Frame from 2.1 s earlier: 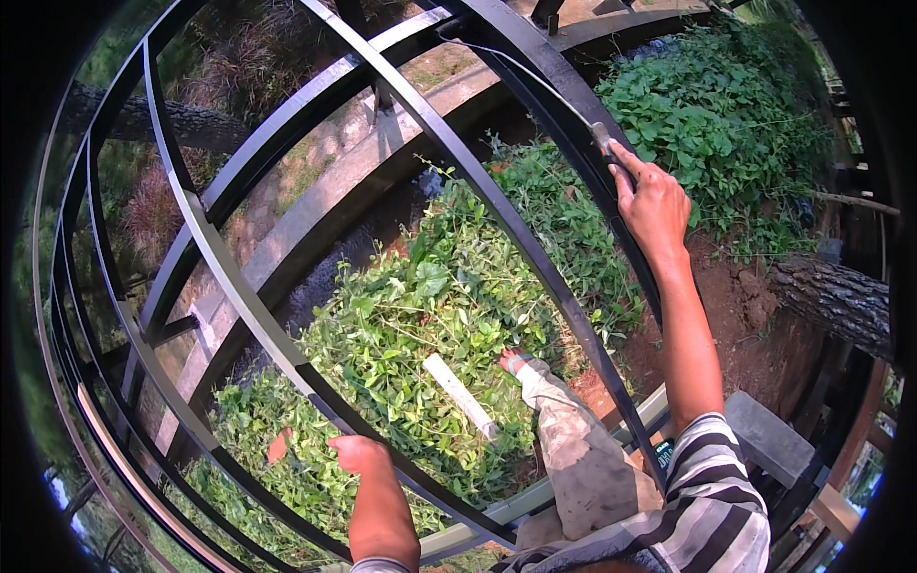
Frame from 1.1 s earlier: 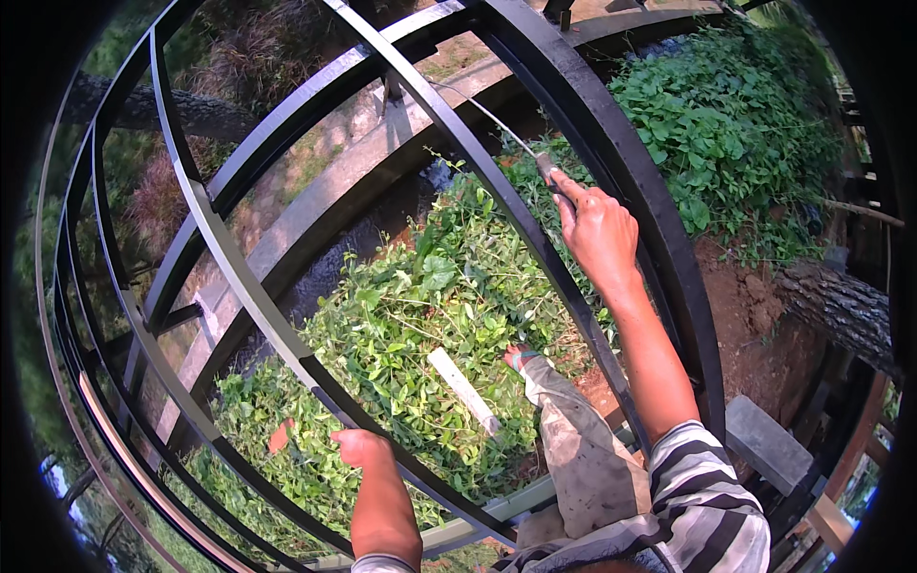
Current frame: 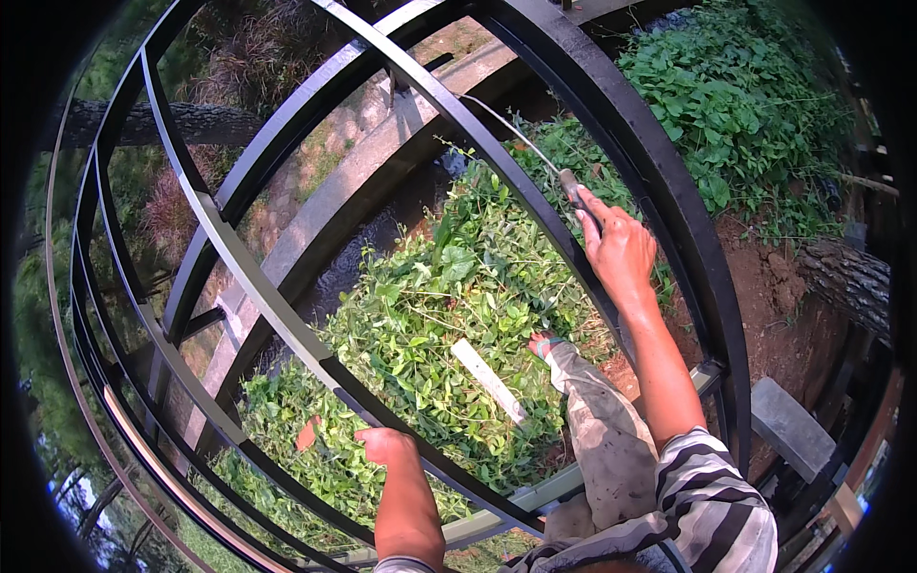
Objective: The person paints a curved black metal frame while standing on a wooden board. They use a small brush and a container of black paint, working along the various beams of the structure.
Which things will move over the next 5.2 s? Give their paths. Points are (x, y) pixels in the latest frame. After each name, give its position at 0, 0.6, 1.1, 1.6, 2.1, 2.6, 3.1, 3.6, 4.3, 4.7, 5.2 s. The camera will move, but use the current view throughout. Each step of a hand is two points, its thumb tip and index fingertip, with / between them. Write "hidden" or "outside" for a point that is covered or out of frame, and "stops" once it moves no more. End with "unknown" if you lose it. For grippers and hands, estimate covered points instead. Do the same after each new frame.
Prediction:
long-handled mini paint roller: (545, 158) (546, 108) (561, 103) (538, 206) (460, 181) (466, 166) (492, 168) (430, 249) (351, 247) (385, 206) (546, 227)
left hand: (355, 433)/(380, 440) (352, 433)/(380, 439) (353, 433)/(380, 440) (358, 436)/(385, 439) (362, 434)/(389, 434) (362, 432)/(388, 432) (363, 432)/(389, 432) (369, 428)/(390, 429) (375, 427)/(391, 426) (377, 424)/(398, 422) (367, 428)/(389, 430)
right hand: (582, 211)/(583, 187) (588, 162)/(587, 138) (605, 159)/(606, 136) (598, 323)/(594, 284) (520, 265)/(497, 222) (532, 246)/(508, 200) (535, 250)/(524, 209) (454, 297)/(437, 293) (346, 288)/(352, 297) (390, 249)/(392, 262) (571, 381)/(584, 338)

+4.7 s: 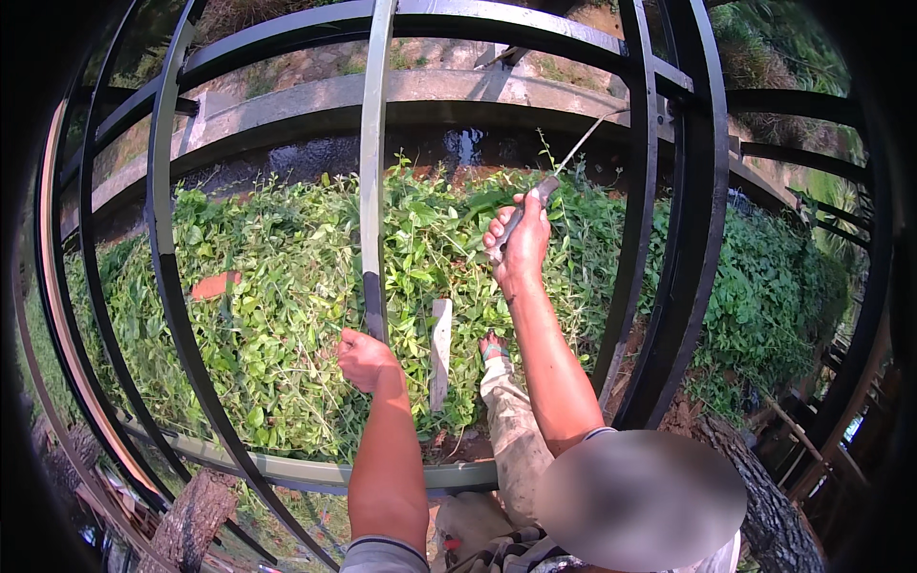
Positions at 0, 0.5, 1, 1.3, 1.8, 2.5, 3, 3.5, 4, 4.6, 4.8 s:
long-handled mini paint roller: (562, 166) (642, 281) (694, 219) (697, 209) (685, 271) (667, 188) (671, 186) (668, 224) (684, 198) (661, 234) (591, 241)
left hand: (344, 333)/(359, 342) (329, 331)/(340, 345) (306, 324)/(315, 339) (310, 327)/(322, 340) (314, 327)/(328, 341) (324, 331)/(340, 348) (321, 332)/(340, 346) (321, 333)/(338, 346) (319, 331)/(332, 348) (321, 333)/(335, 346) (327, 333)/(340, 344)
right hand: (533, 197)/(516, 205) (597, 394)/(616, 368) (678, 282)/(684, 258) (683, 258)/(688, 236) (660, 348)/(679, 322) (651, 285)/(667, 244) (664, 272)/(677, 231) (651, 318)/(673, 279) (657, 288)/(681, 248) (636, 315)/(662, 284) (596, 328)/(612, 294)

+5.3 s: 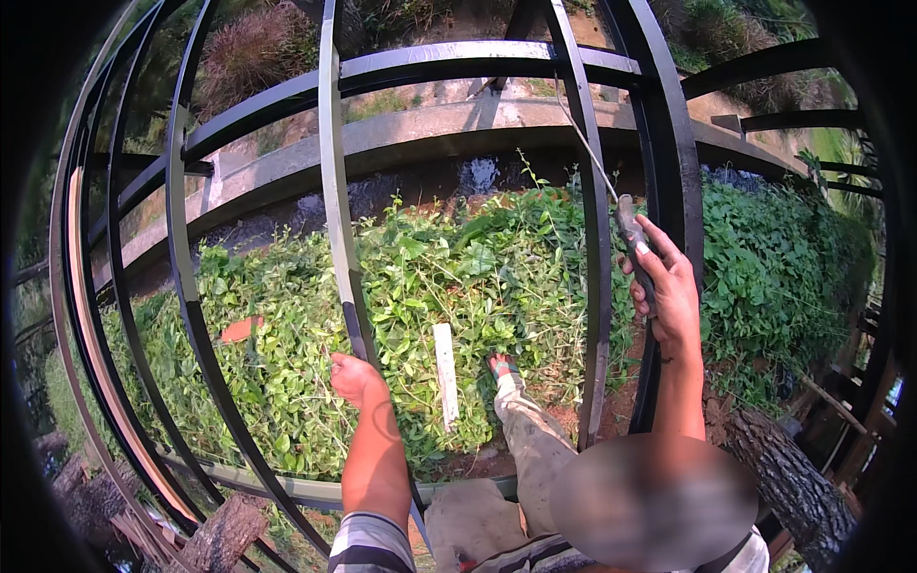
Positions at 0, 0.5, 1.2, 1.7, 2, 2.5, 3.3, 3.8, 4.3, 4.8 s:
long-handled mini paint roller: (610, 186) (600, 179) (583, 193) (568, 195) (534, 182) (495, 182) (422, 185) (388, 199) (355, 200) (567, 208)
right hand: (637, 243)/(636, 217) (632, 231)/(633, 206) (600, 236)/(604, 209) (590, 248)/(593, 218) (551, 239)/(558, 206) (516, 249)/(522, 209) (439, 250)/(455, 209) (404, 267)/(419, 227) (377, 266)/(387, 225) (564, 273)/(584, 242)

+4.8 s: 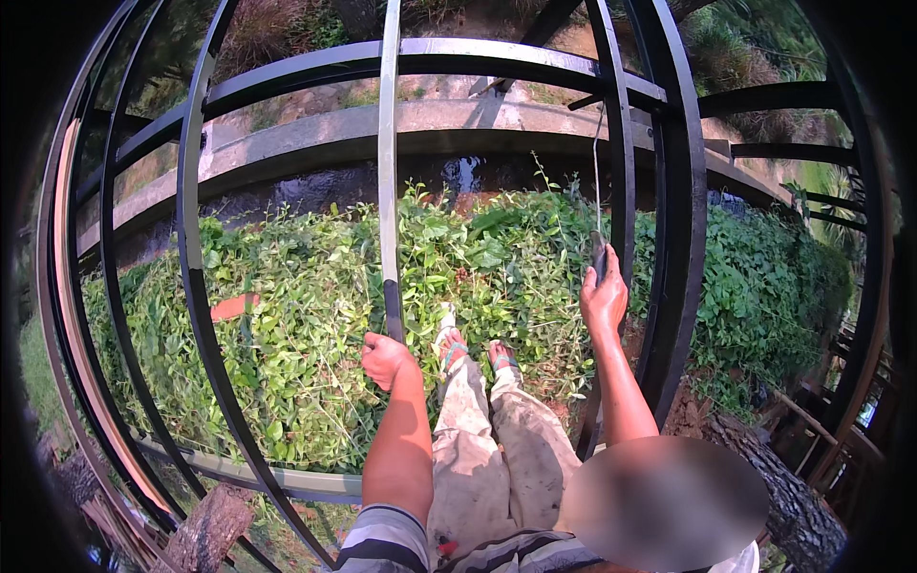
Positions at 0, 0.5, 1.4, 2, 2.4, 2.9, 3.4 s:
long-handled mini paint roller: (598, 212) (505, 214) (492, 257) (314, 201) (356, 206) (313, 191) (270, 202)
left hand: (366, 338)/(375, 346) (363, 339)/(371, 344) (370, 335)/(380, 343) (377, 335)/(391, 340) (380, 337)/(391, 341) (381, 338)/(393, 344) (387, 336)/(399, 343)
right hand: (590, 270)/(609, 244) (488, 290)/(511, 254) (511, 349)/(526, 304) (378, 223)/(369, 254) (377, 282)/(394, 229) (324, 256)/(342, 202) (282, 261)/(291, 205)

